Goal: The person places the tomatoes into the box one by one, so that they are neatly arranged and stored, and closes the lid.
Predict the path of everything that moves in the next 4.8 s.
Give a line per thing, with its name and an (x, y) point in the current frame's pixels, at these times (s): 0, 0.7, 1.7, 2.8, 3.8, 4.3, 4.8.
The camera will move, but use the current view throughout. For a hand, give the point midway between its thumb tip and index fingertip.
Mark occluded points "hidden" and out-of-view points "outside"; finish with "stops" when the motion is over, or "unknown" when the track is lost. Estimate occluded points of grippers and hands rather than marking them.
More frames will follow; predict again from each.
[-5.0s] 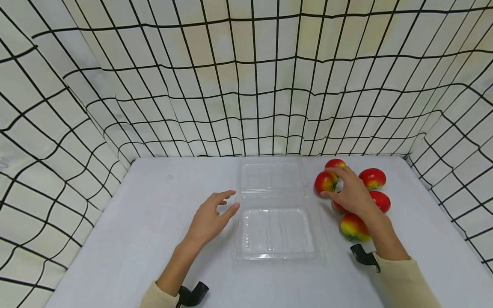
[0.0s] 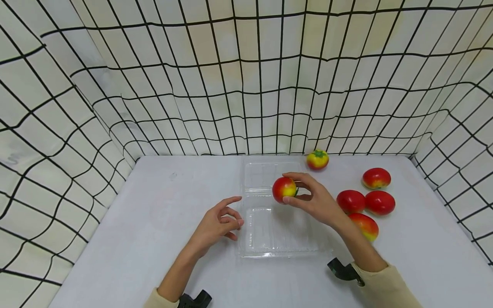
red and yellow tomato: (284, 190) (278, 197) (265, 203) (259, 209) stops
right hand: (274, 187) (267, 195) (256, 201) (250, 207) (248, 208) (252, 206) (267, 198)

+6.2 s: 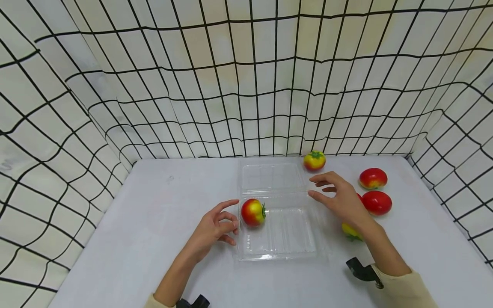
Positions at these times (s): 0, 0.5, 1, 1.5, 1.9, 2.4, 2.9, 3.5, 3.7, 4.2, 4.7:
red and yellow tomato: (347, 201) (347, 201) (347, 201) (347, 201) (347, 201) (346, 203) (346, 203) (343, 193) (341, 192) (335, 189) (324, 190)
right hand: (300, 187) (312, 188) (322, 190) (329, 193) (333, 195) (331, 197) (330, 197) (329, 192) (327, 191) (323, 187) (312, 186)

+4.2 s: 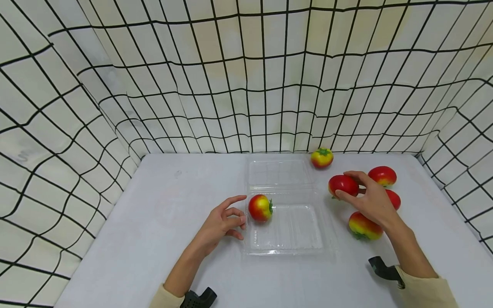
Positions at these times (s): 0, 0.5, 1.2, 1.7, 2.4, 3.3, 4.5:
red and yellow tomato: (344, 187) (333, 188) (323, 187) (317, 188) (301, 193) (286, 197) (282, 201)
right hand: (331, 185) (320, 183) (310, 184) (300, 185) (285, 191) (275, 196) (272, 201)

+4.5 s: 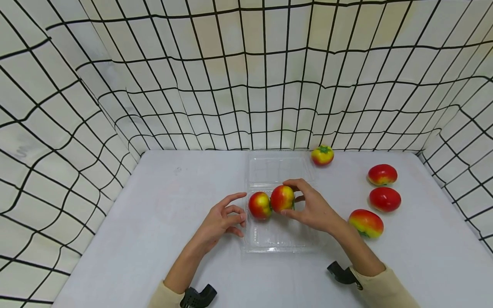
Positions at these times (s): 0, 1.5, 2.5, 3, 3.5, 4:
right hand: (272, 198) (276, 200) (301, 171) (307, 167) (311, 164) (312, 164)

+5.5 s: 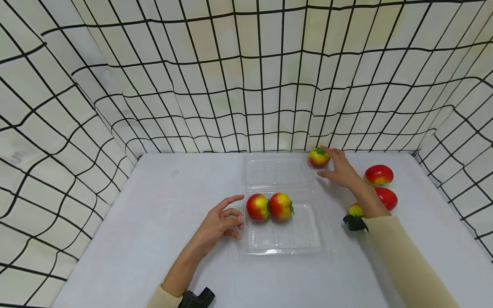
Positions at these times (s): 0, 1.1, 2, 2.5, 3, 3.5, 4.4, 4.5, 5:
red and yellow tomato: (319, 157) (323, 158) (321, 154) (315, 160) (312, 169) (309, 179) (307, 197) (307, 197) (305, 202)
right hand: (309, 160) (314, 159) (310, 152) (306, 159) (304, 166) (302, 176) (298, 194) (298, 194) (296, 198)

